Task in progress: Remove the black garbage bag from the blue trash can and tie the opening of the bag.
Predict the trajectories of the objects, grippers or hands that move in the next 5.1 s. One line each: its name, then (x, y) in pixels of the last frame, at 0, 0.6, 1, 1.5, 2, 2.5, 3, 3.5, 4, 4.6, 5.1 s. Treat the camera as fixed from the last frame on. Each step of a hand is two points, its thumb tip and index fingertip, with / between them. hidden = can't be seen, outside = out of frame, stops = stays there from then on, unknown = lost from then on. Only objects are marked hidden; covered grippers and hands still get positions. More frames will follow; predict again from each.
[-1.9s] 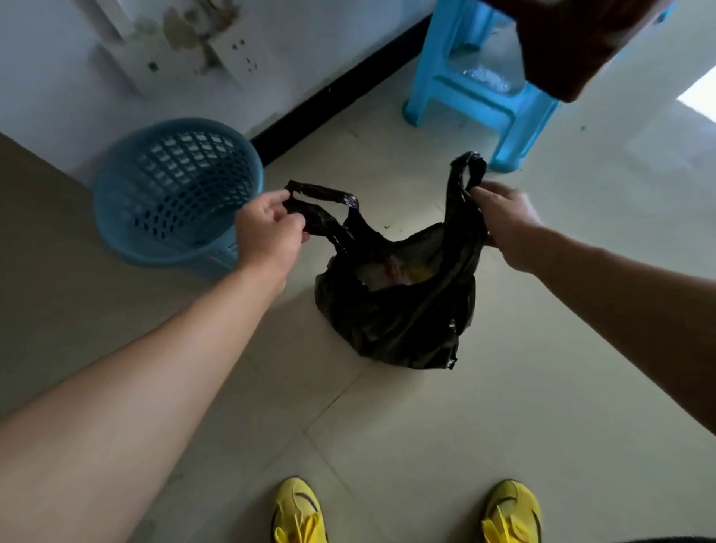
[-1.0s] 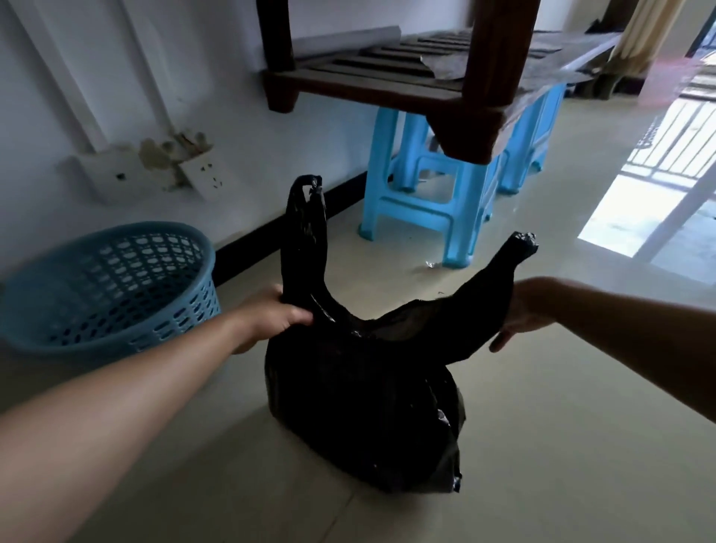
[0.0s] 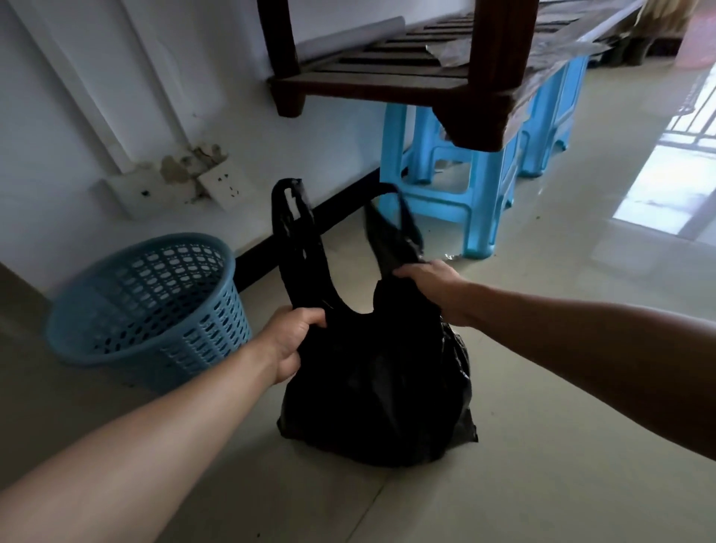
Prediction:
black garbage bag: (378, 383) (400, 325) (389, 344) (380, 392) (379, 411) (373, 412) (386, 401) (381, 411) (379, 414) (375, 361) (385, 378)
left hand: (330, 328)/(336, 323) (325, 300)/(338, 291) (303, 251)/(304, 257) (355, 291)/(359, 303) (381, 315)/(363, 329) (351, 329)/(354, 319) (360, 312)/(367, 309) (360, 299)/(359, 302) (337, 306)/(335, 308) (316, 288)/(309, 295) (263, 308)/(256, 308)
right hand: (393, 274)/(394, 282) (445, 201)/(422, 201) (436, 210)/(440, 217) (409, 275)/(401, 283) (393, 274)/(400, 293) (367, 313)/(380, 325) (399, 291)/(408, 278) (389, 296)/(394, 289) (403, 294)/(400, 302) (422, 251)/(431, 258) (469, 264)/(474, 269)

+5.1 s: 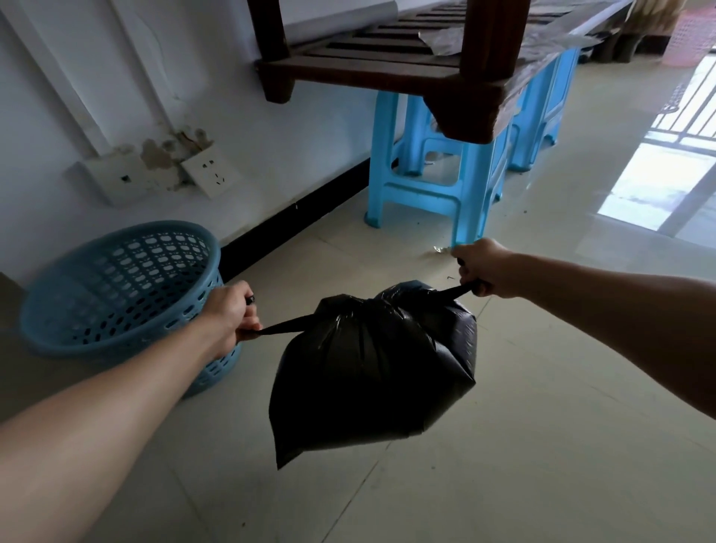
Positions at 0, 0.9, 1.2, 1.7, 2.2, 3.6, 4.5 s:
black garbage bag: (371, 369) (354, 374) (345, 384) (345, 409) (338, 408) (326, 387) (333, 411)
left hand: (249, 299)/(242, 299) (264, 291)/(266, 297) (255, 283)/(256, 287) (310, 264)/(307, 262) (292, 330)/(296, 329) (309, 353)/(309, 346) (300, 379)/(303, 383)
right hand: (457, 257)/(462, 261) (379, 306)/(383, 305) (351, 297)/(342, 311) (310, 359)/(348, 350) (331, 329)/(339, 350) (353, 341)/(354, 330) (377, 319)/(376, 325)

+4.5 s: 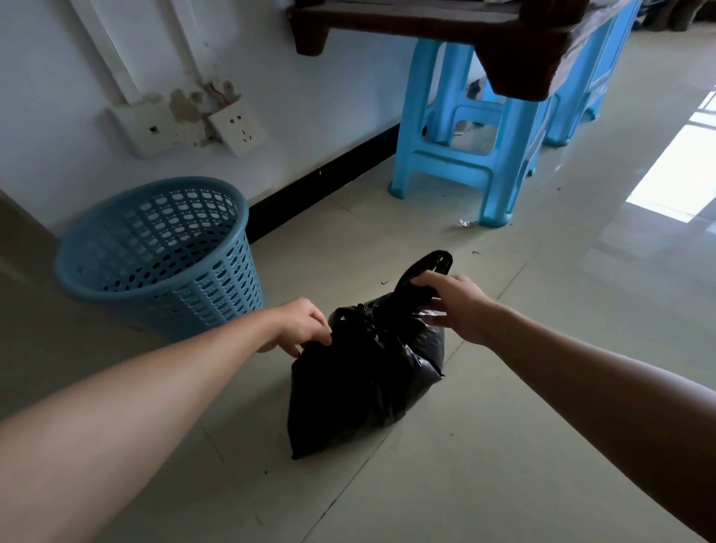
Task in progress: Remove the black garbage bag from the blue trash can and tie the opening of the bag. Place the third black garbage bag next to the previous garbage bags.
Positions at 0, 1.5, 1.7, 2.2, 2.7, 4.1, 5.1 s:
black garbage bag: (361, 372) (368, 375) (363, 375) (361, 364) (336, 321) hidden hidden
left hand: (330, 339)/(332, 343) (364, 320)/(365, 316) (350, 316)/(348, 316) (297, 306)/(304, 304) (245, 405)/(250, 409) unknown
right hand: (410, 284)/(408, 290) (444, 258)/(436, 262) (451, 266)/(450, 272) (425, 246)/(423, 265) (386, 325)/(403, 324) unknown

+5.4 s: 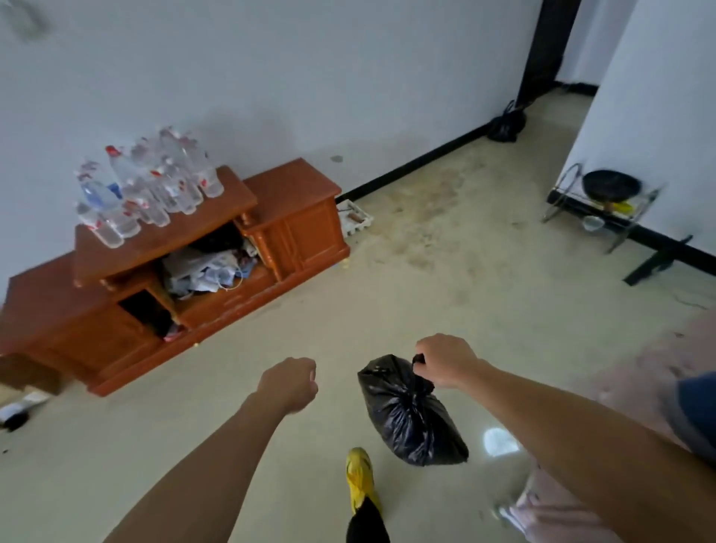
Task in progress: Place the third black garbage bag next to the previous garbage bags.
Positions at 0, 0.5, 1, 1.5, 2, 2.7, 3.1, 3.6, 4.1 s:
black garbage bag: (409, 414) (406, 255) (464, 169) (484, 121) (495, 85) (509, 57) (509, 50) (496, 86) (485, 121)
left hand: (311, 377)/(312, 377) (358, 218)/(358, 220) (421, 143)/(419, 147) (443, 100)/(442, 104) (470, 74)/(468, 79) (484, 57)/(483, 60) (488, 54)/(488, 57) (483, 87)/(482, 89) (476, 109)/(475, 111)
right hand: (417, 363)/(428, 364) (435, 223)/(441, 228) (477, 141)/(483, 143) (503, 98)/(508, 102) (512, 69)/(516, 71) (518, 53)/(523, 49) (515, 50)/(520, 46) (498, 83)/(501, 82) (491, 105)/(493, 108)

